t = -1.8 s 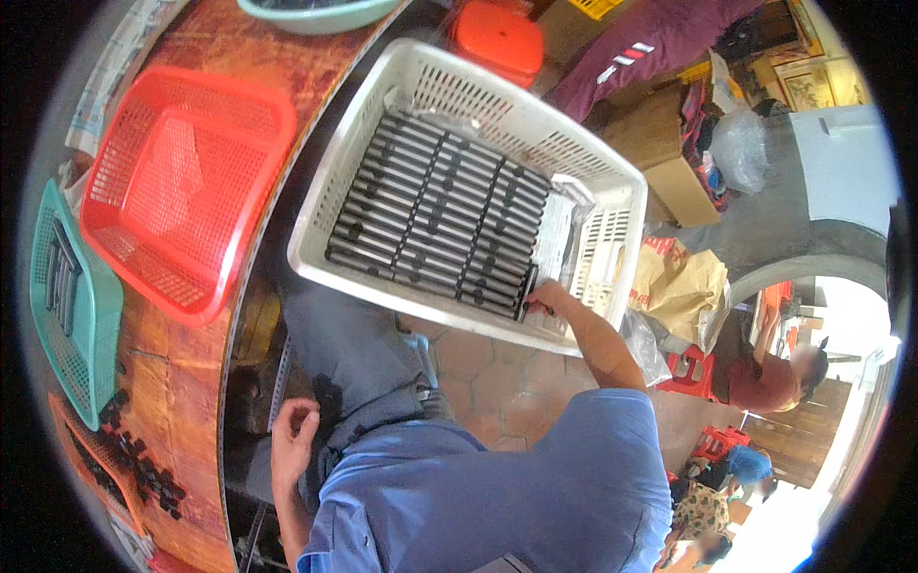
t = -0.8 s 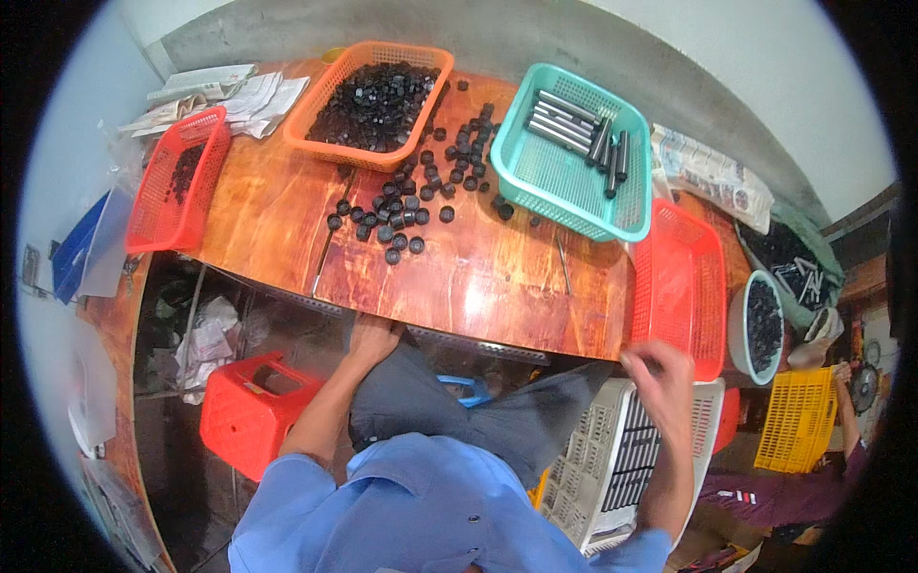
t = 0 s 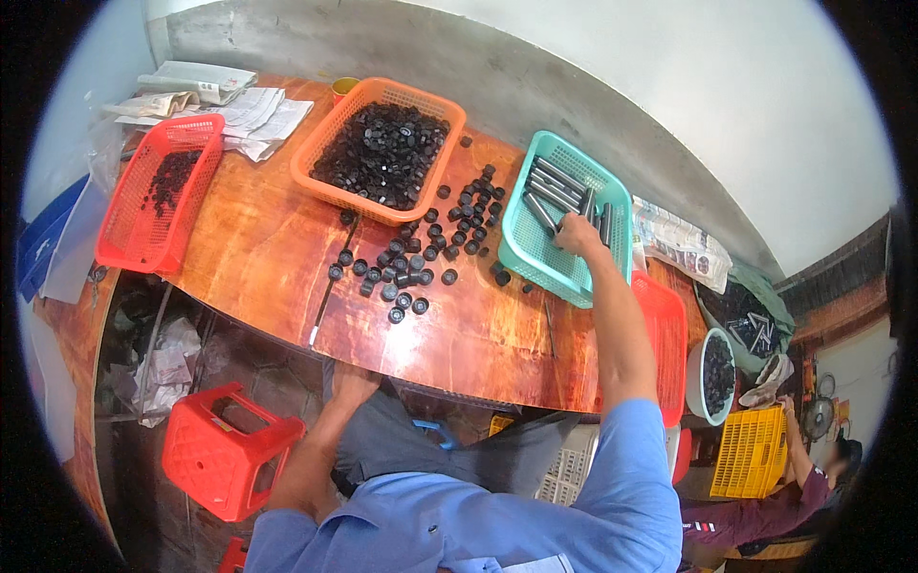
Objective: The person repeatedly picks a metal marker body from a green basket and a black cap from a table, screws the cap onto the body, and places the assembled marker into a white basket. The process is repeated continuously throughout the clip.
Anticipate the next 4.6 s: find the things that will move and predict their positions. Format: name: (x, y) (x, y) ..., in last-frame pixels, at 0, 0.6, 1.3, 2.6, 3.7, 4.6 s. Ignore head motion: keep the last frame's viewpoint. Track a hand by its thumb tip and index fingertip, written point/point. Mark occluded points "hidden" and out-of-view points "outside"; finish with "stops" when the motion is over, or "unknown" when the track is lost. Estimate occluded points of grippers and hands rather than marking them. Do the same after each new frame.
grey metal marker with black caps: (541, 215) (584, 339) (549, 414) (573, 449) (580, 434) (612, 510)
grey metal marker with black caps: hidden (640, 355) (615, 425) hidden hidden hidden
left hand: (380, 366)/(374, 346) (475, 418)/(473, 394) (536, 432)/(533, 410) (548, 459)/(537, 446) (551, 422)/(550, 411) (571, 510)/(584, 525)
right hand: (558, 236)/(562, 231) (606, 347)/(624, 321) (631, 390)/(620, 391) (638, 411)/(603, 430) (554, 452)/(566, 443) (604, 499)/(586, 499)

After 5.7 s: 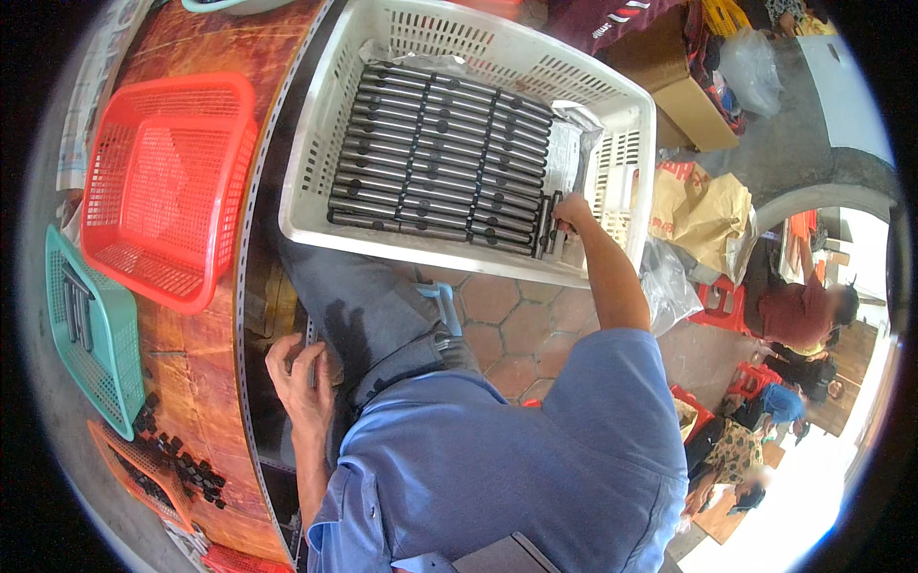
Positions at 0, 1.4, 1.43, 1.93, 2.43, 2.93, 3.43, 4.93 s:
grey metal marker with black caps: (78, 281) (78, 281) (78, 281) (78, 281) (83, 280) (176, 458) (241, 435) (257, 443)
grey metal marker with black caps: hidden hidden hidden hidden (92, 264) (205, 423) (207, 469) hidden
left hand: (321, 358)/(317, 347) (309, 388)/(301, 384) (308, 389)/(301, 385) (298, 407)/(296, 403) (299, 416)/(297, 410) (198, 479)/(169, 461) (257, 420)/(247, 416) (285, 392)/(271, 386)
right hand: (555, 211)/(560, 220) (258, 220)/(265, 204) (199, 259)/(204, 239) (85, 251)/(83, 234) (87, 281)/(90, 272) (217, 435)/(193, 424) (126, 433)/(152, 449) (163, 423)/(197, 441)

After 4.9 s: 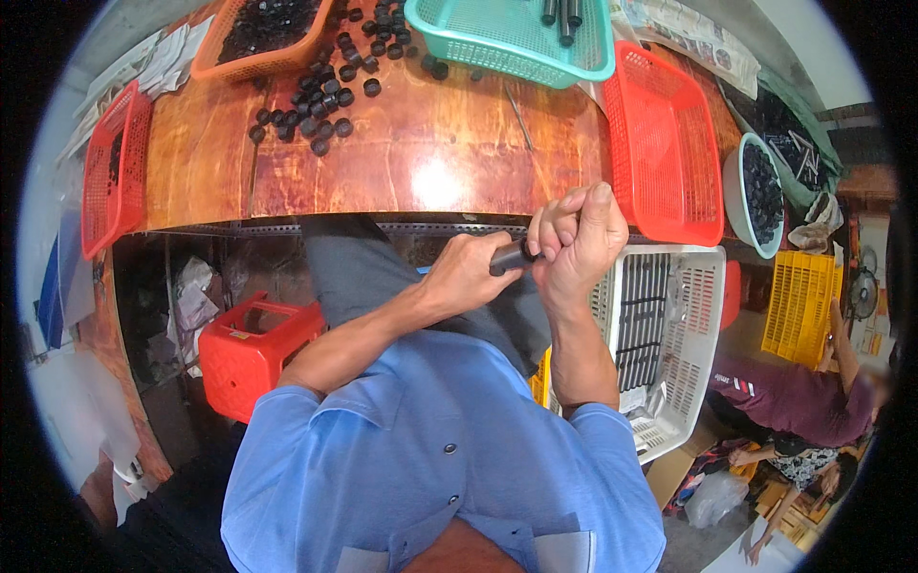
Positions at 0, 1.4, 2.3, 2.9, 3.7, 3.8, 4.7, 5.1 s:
grey metal marker with black caps: (511, 258) (596, 287) (584, 432) (575, 432) (570, 434) (570, 433) (582, 424) (577, 426)
left hand: (518, 270)/(511, 250) (577, 302)/(601, 313) (512, 297)/(529, 296) (514, 288)/(529, 288) (521, 291)/(536, 290) (518, 289)/(533, 289) (511, 292)/(522, 293) (504, 290)/(514, 291)
right hand: (611, 186)/(568, 209) (599, 286)/(569, 292) (589, 427)/(587, 433) (585, 429)/(589, 431) (581, 430)/(583, 432) (574, 432)/(576, 434) (598, 413)/(607, 411) (593, 416)/(593, 420)

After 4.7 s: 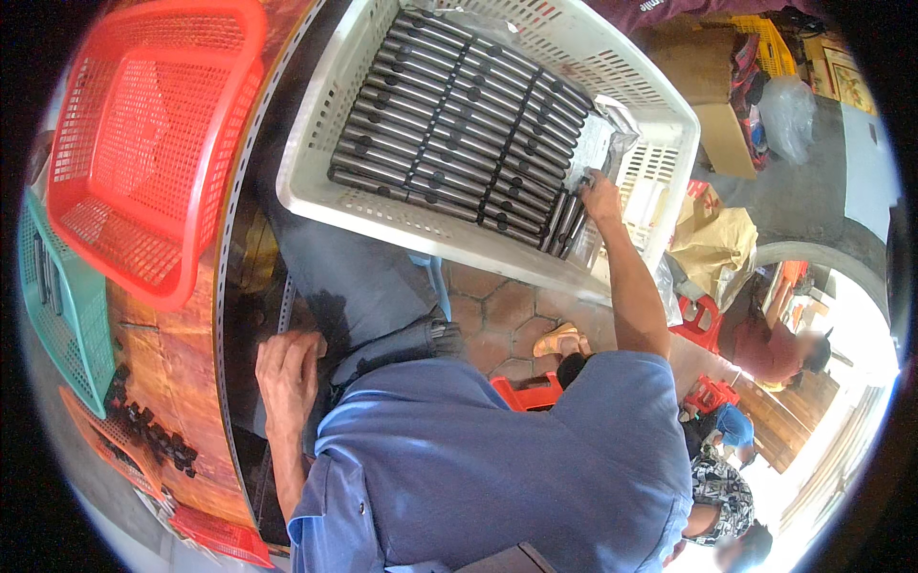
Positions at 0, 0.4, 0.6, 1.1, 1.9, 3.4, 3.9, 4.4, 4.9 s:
right hand: (583, 186)/(589, 171) (583, 191)/(589, 191) (570, 214)/(575, 223) (561, 227)/(566, 236) (583, 219)/(586, 223) (563, 218)/(570, 227) (559, 216)/(567, 227) (583, 193)/(586, 185) (583, 189)/(588, 185)

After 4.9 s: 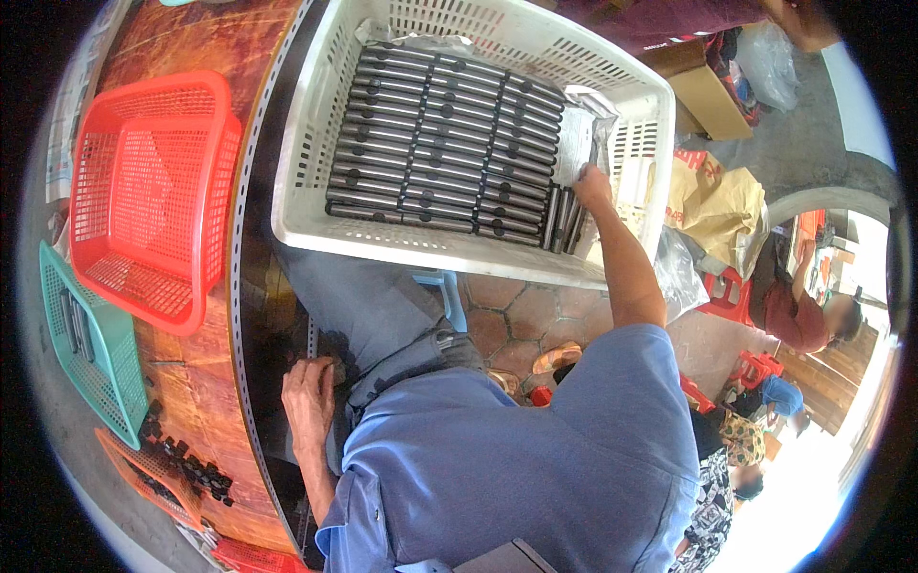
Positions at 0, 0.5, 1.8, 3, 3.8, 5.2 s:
left hand: (327, 371)/(324, 365) (327, 370)/(326, 365) (330, 372)/(329, 367) (333, 376)/(332, 370) (336, 378)/(333, 371) (358, 357)/(358, 349)
right hand: (578, 182)/(582, 177) (578, 180)/(580, 179) (565, 223)/(572, 230) (558, 187)/(558, 184) (556, 187)/(556, 183) (565, 215)/(575, 217)

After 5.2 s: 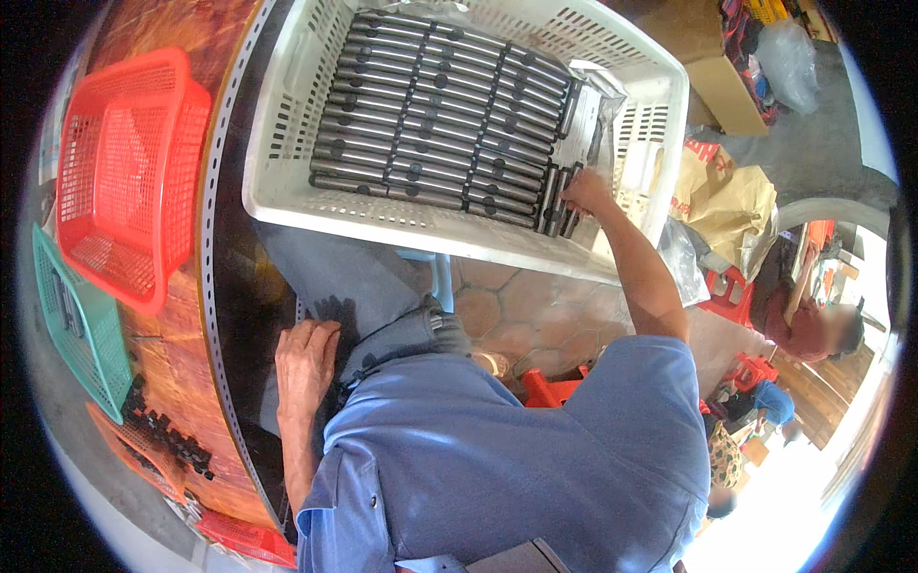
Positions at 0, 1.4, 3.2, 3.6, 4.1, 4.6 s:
grey metal marker with black caps: (577, 211) (580, 210) (585, 190) stops
left hand: (333, 336)/(332, 328) (322, 342)/(319, 334) (312, 343)/(310, 336) (310, 343)/(309, 338) stops
right hand: (565, 197)/(575, 200) (576, 186)/(581, 194) (542, 227)/(541, 216) (552, 228)/(542, 217) (553, 228)/(542, 219) (543, 225)/(546, 220)

